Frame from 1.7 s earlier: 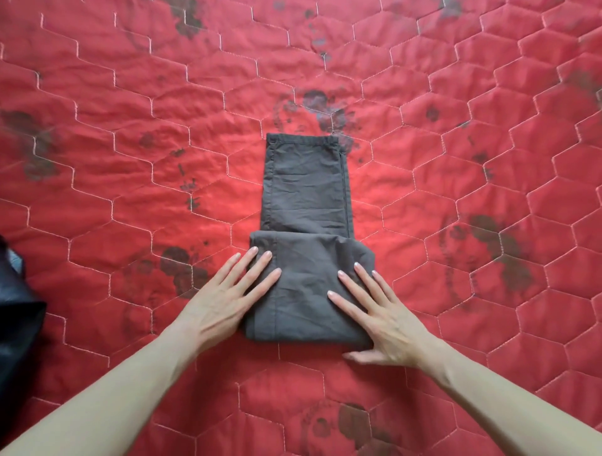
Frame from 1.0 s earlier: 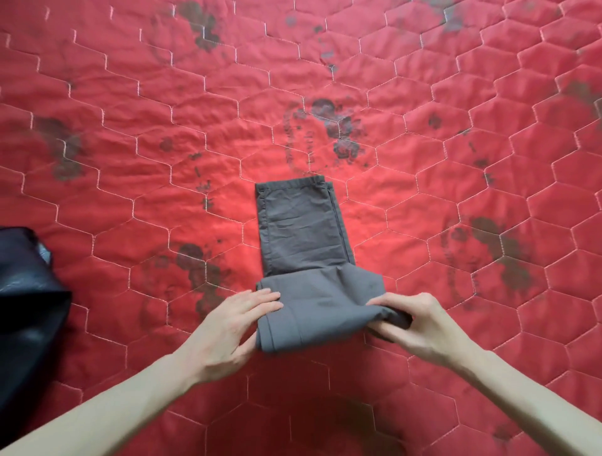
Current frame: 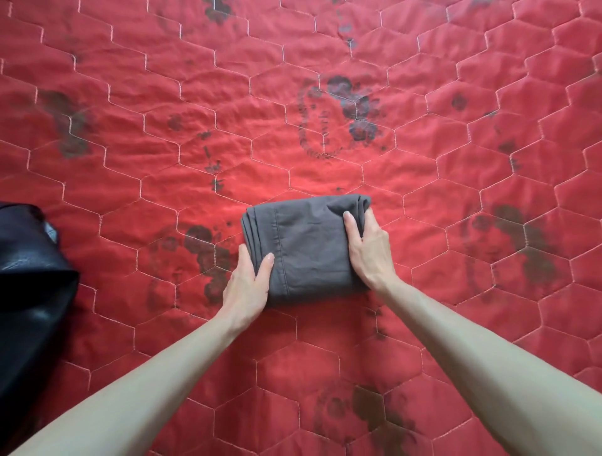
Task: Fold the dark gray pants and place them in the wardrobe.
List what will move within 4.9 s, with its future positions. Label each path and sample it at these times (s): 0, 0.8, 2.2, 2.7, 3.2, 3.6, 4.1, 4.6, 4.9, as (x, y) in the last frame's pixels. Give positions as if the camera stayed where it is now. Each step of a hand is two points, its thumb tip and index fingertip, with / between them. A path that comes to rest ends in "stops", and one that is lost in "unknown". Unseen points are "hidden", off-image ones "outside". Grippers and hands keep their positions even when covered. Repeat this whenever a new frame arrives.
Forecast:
dark gray pants: (309, 249) (312, 251) (303, 267) (325, 285) hidden hidden hidden hidden hidden
left hand: (272, 252)/(258, 250) (274, 260)/(259, 264) (279, 260)/(264, 252) (260, 262)/(244, 242) unknown
right hand: (347, 213)/(349, 217) (368, 246)/(364, 249) (334, 230)/(335, 236) (394, 234)/(384, 226) unknown

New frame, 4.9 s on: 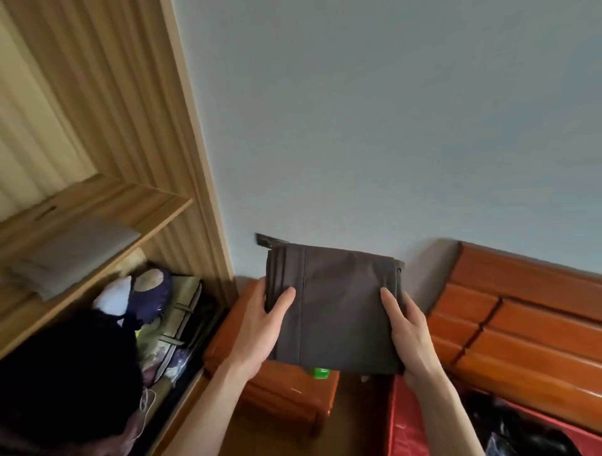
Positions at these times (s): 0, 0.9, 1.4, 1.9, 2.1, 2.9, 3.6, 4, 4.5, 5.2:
dark gray pants: (336, 308) (103, 264) (63, 234) (61, 228) (66, 237) (67, 242) (73, 242) (73, 242) (73, 242) hidden
left hand: (294, 287)/(293, 275) (43, 280)/(26, 269) (20, 255)/(3, 249) (31, 244)/(5, 238) (35, 251)/(7, 248) (43, 248)/(15, 244) (25, 259)/(3, 257) outside outside unknown
right hand: (384, 291)/(374, 285) (138, 222)/(137, 218) (96, 200)/(90, 204) (84, 196)/(85, 203) (88, 207)/(90, 210) (84, 225)/(81, 217) (66, 225)/(67, 217) (11, 254)/(3, 238) outside unknown

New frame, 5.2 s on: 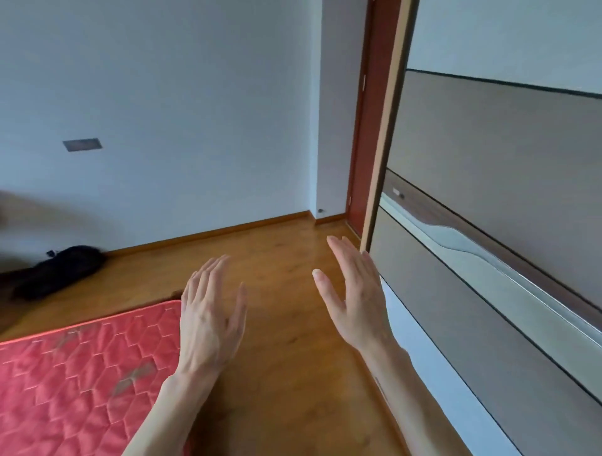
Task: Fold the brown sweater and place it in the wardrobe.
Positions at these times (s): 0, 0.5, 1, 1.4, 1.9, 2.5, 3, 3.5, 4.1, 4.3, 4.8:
left hand: (242, 286)/(230, 260) (210, 218)/(195, 204) (176, 177)/(166, 168) (142, 152)/(134, 147) (125, 145)/(115, 141) (91, 122)/(76, 118) (28, 134)/(8, 134) outside outside outside outside
right hand: (319, 268)/(329, 237) (265, 190)/(272, 171) (217, 154)/(222, 140) (180, 136)/(186, 127) (152, 128)/(154, 122) (117, 112)/(112, 108) (48, 119)/(37, 117) outside outside outside outside

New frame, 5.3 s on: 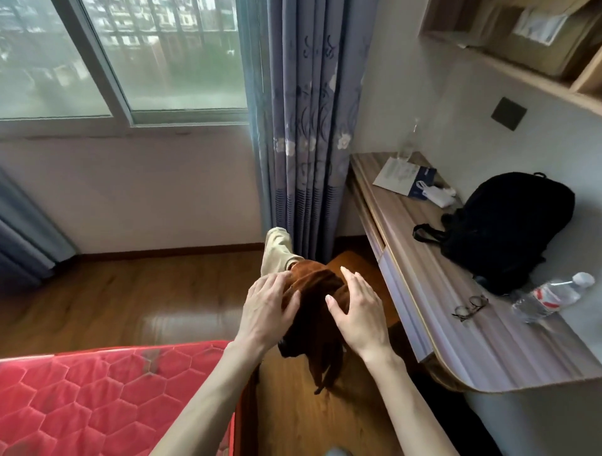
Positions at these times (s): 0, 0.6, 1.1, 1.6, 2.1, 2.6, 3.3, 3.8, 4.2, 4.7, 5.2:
brown sweater: (315, 310) (322, 313) (314, 310) (273, 297) (134, 372) outside outside outside outside outside hidden
left hand: (298, 291)/(291, 274) (313, 285)/(309, 268) (297, 259)/(296, 253) (223, 229)/(220, 225) outside outside outside outside outside unknown
right hand: (328, 293)/(343, 265) (328, 272)/(336, 251) (318, 269)/(310, 256) (265, 240)/(268, 254) (87, 307)/(50, 336) outside outside outside unknown

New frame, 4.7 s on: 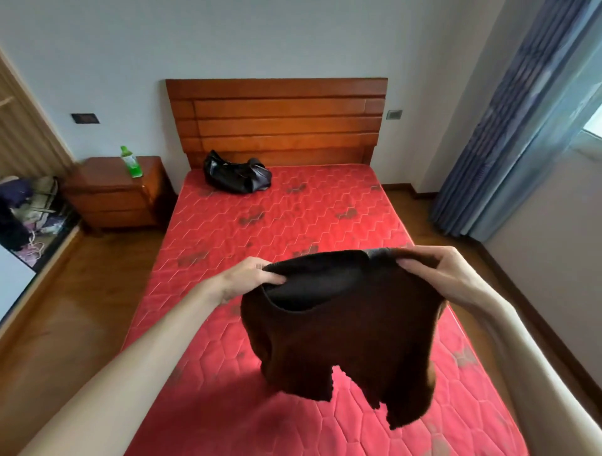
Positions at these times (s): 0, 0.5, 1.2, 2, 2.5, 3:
brown sweater: (346, 329) (325, 305) (331, 289) (295, 320) (292, 307) (293, 330)
left hand: (286, 280)/(288, 285) (247, 256)/(251, 261) (247, 235)/(249, 245) (255, 278)/(241, 288) (249, 257)/(249, 259) (277, 313)/(274, 302)
right hand: (399, 262)/(391, 258) (404, 225)/(398, 224) (394, 245)/(389, 256) (340, 274)/(345, 281) (326, 251)/(328, 253) (318, 308)/(320, 299)

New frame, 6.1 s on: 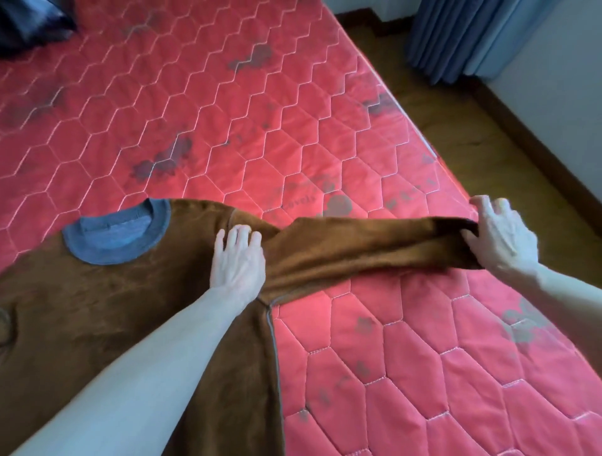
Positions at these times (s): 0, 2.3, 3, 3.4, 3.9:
brown sweater: (160, 329) (74, 405) (23, 452) (61, 443) (75, 437)
right hand: (462, 228)/(479, 211) (311, 213)/(333, 206) (95, 349)/(109, 319) (210, 302)/(229, 272) (227, 322)/(229, 281)

